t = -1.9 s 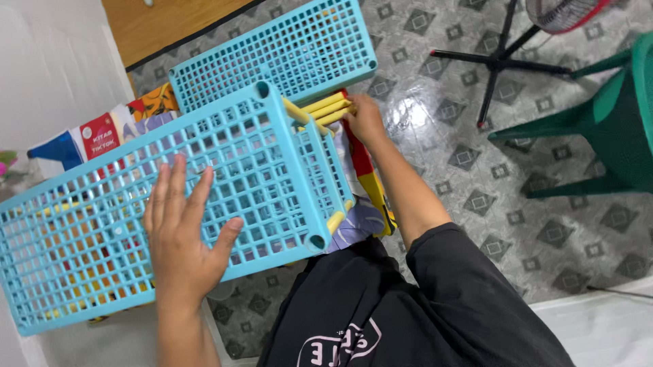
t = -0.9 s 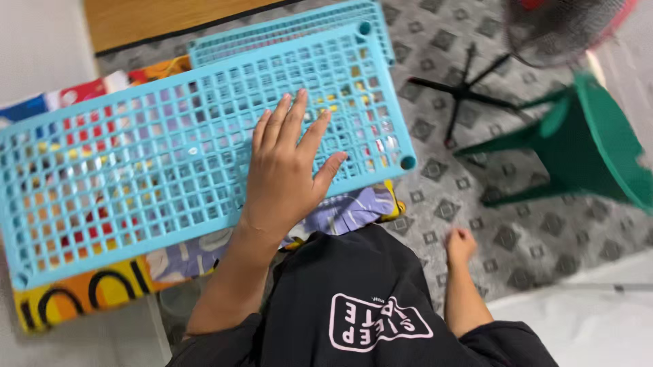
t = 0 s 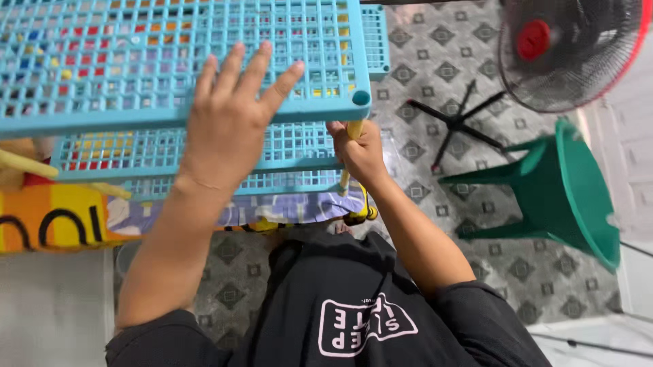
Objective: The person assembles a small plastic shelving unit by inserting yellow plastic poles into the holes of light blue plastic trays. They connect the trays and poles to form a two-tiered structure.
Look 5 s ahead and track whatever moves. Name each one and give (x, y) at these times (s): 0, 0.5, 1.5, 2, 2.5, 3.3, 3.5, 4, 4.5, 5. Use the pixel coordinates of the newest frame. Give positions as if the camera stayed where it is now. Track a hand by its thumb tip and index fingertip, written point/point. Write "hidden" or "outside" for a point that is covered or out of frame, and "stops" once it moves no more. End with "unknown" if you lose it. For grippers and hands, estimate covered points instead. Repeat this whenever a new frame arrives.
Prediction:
light blue plastic shelving unit with yellow poles: (194, 92) (188, 106) (134, 106) (125, 102) (129, 110) (128, 117) (124, 111) (123, 119) (124, 126) (122, 129)
left hand: (255, 92)/(301, 61) (224, 82)/(283, 36) (277, 95)/(327, 37) (283, 93)/(333, 42) (279, 97)/(329, 42) (286, 104)/(331, 44) (280, 98)/(330, 43) (294, 125)/(335, 60) (290, 111)/(337, 59) (280, 98)/(316, 56)
right hand: (333, 121)/(339, 139) (315, 108)/(329, 128) (300, 93)/(301, 108) (299, 108)/(306, 115) (307, 119)/(298, 110) (300, 118)/(315, 132) (303, 106)/(307, 117) (307, 125)/(310, 125) (311, 118)/(304, 114) (310, 109)/(315, 102)

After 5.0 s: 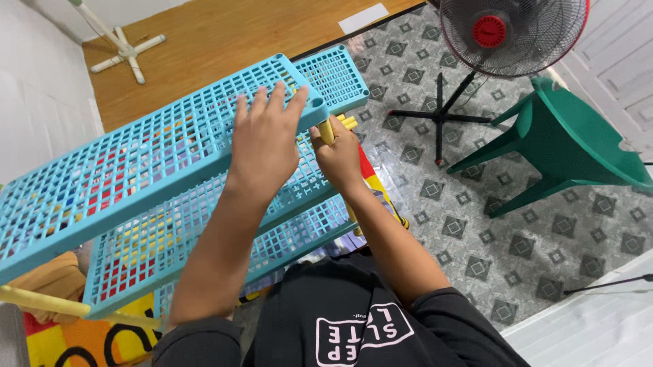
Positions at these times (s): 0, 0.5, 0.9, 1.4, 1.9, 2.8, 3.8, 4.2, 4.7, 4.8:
light blue plastic shelving unit with yellow poles: (179, 194) (160, 192) (175, 208) (146, 219) (139, 219) (69, 228) (41, 252) (36, 254) (18, 257) (17, 254)
left hand: (288, 125)/(304, 82) (116, 263)/(79, 268) (23, 316)/outside (16, 292)/(36, 305) (28, 296)/(33, 307) outside/(9, 284) outside outside outside outside
right hand: (312, 127)/(313, 121) (293, 139)/(292, 148) (299, 151)/(301, 157) (311, 148)/(312, 155) (302, 148)/(306, 149) outside outside/(6, 322) (6, 288)/(24, 276) (0, 286)/(14, 287) outside/(6, 282)

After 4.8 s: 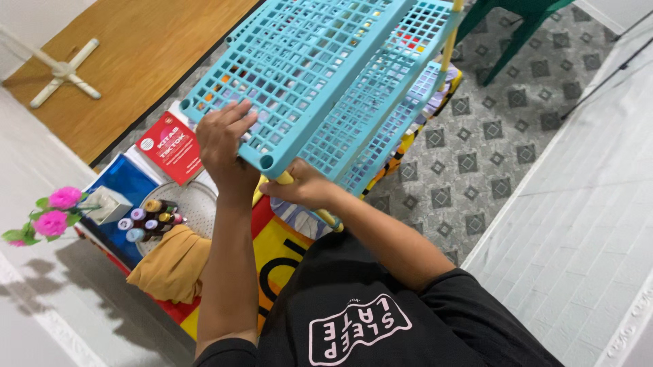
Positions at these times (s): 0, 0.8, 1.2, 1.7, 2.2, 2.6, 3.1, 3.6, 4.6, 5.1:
light blue plastic shelving unit with yellow poles: (326, 92) (334, 89) (338, 85) (344, 91) (349, 90) (343, 92) (343, 90) (347, 86) (354, 99) (346, 91)
left hand: (264, 126)/(256, 115) (269, 126)/(260, 119) (269, 147)/(265, 100) (259, 136)/(253, 91) (264, 140)/(268, 99) (266, 143)/(274, 93) (255, 130)/(267, 82) (252, 129)/(265, 81) (265, 135)/(276, 76) (261, 141)/(267, 82)
right hand: (263, 187)/(266, 184) (275, 208)/(282, 208) (274, 199)/(267, 207) (260, 168)/(255, 168) (279, 201)/(269, 205) (266, 182)/(266, 185) (256, 164)/(260, 165) (266, 177)/(281, 183) (277, 182)/(277, 180) (274, 165)/(264, 156)

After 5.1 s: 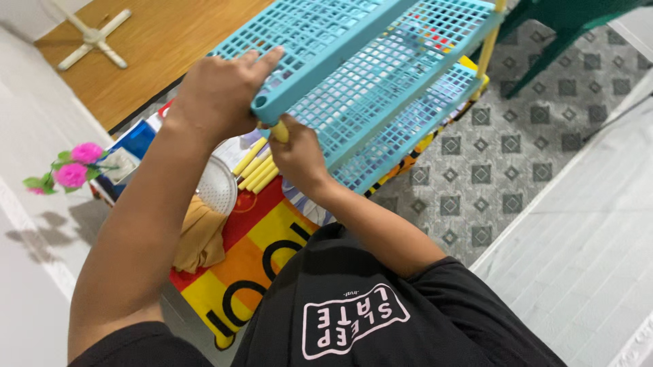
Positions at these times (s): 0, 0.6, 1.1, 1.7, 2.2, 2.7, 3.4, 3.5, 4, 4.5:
light blue plastic shelving unit with yellow poles: (357, 66) (354, 55) (418, 20) (441, 16) outside outside outside outside outside outside
left hand: (264, 108)/(277, 45) (259, 88)/(261, 51) (299, 85)/(298, 46) (300, 139)/(281, 143) outside outside (480, 8)/outside (484, 0)/outside outside outside
right hand: (276, 135)/(266, 124) (270, 147)/(274, 131) (461, 55)/(487, 25) outside outside (506, 14)/(504, 18) (487, 32)/(484, 31) (485, 36)/(483, 36) (479, 27)/(481, 26) (488, 19)/(477, 14)

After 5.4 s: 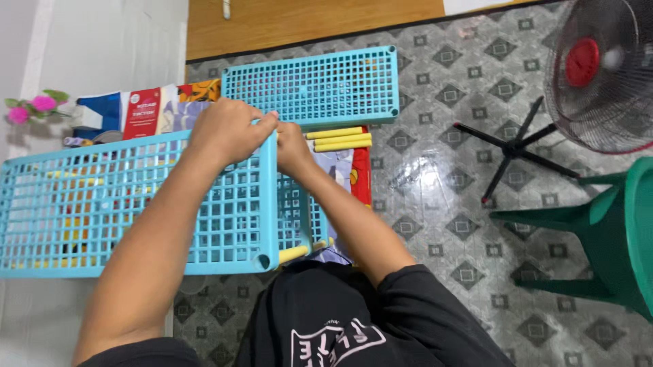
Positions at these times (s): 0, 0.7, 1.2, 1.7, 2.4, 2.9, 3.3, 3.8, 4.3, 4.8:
light blue plastic shelving unit with yellow poles: (153, 209) (164, 208) (184, 201) (168, 182) (164, 187) (151, 193) (147, 223) (165, 199) (155, 205) (156, 195)
left hand: (276, 117)/(266, 126) (278, 105)/(267, 124) (285, 112)/(271, 120) (189, 259)/(218, 269) (212, 198)/(198, 182) (193, 232)/(210, 228) (263, 166)/(239, 143) (278, 107)/(261, 101) (288, 108)/(259, 89) (154, 290)/(161, 286)
right hand: (258, 140)/(260, 138) (272, 153)/(255, 144) (263, 135)/(262, 128) (308, 185)/(300, 160) (274, 221)/(270, 222) (290, 242)/(271, 216) (283, 146)/(272, 95) (263, 124)/(269, 123) (275, 130)/(274, 114) (428, 244)/(429, 255)

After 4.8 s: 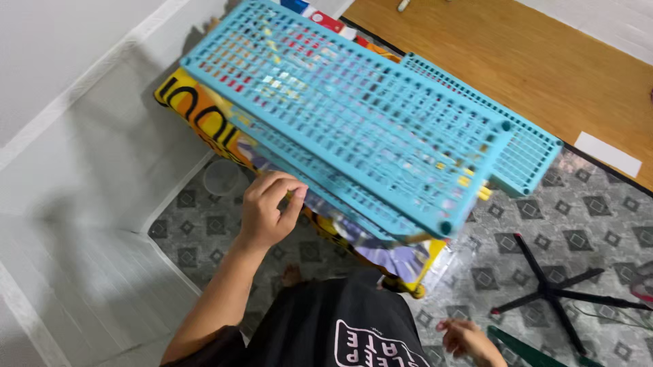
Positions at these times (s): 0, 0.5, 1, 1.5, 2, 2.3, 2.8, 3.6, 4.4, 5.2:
light blue plastic shelving unit with yellow poles: (342, 122) (342, 122) (342, 122) (341, 97) (348, 112) (341, 104) (351, 109) (288, 82) (384, 149) (316, 124)
left hand: (306, 185)/(304, 185) (202, 278)/(214, 270) (100, 58)/(116, 60) (224, 15)/(254, 25) (250, 19)/(264, 32) (248, 20)/(261, 30) (241, 14)/(261, 22) outside (119, 209)/(190, 177) (415, 243)/(419, 173)
right hand: (448, 316)/(439, 324) (286, 218)/(289, 209) (244, 147)/(246, 139) (217, 95)/(247, 91) (241, 75)/(255, 68) (241, 74)/(241, 74) (231, 80)/(254, 82) (173, 50)/(172, 46) (302, 195)/(317, 191) (435, 148)/(451, 133)

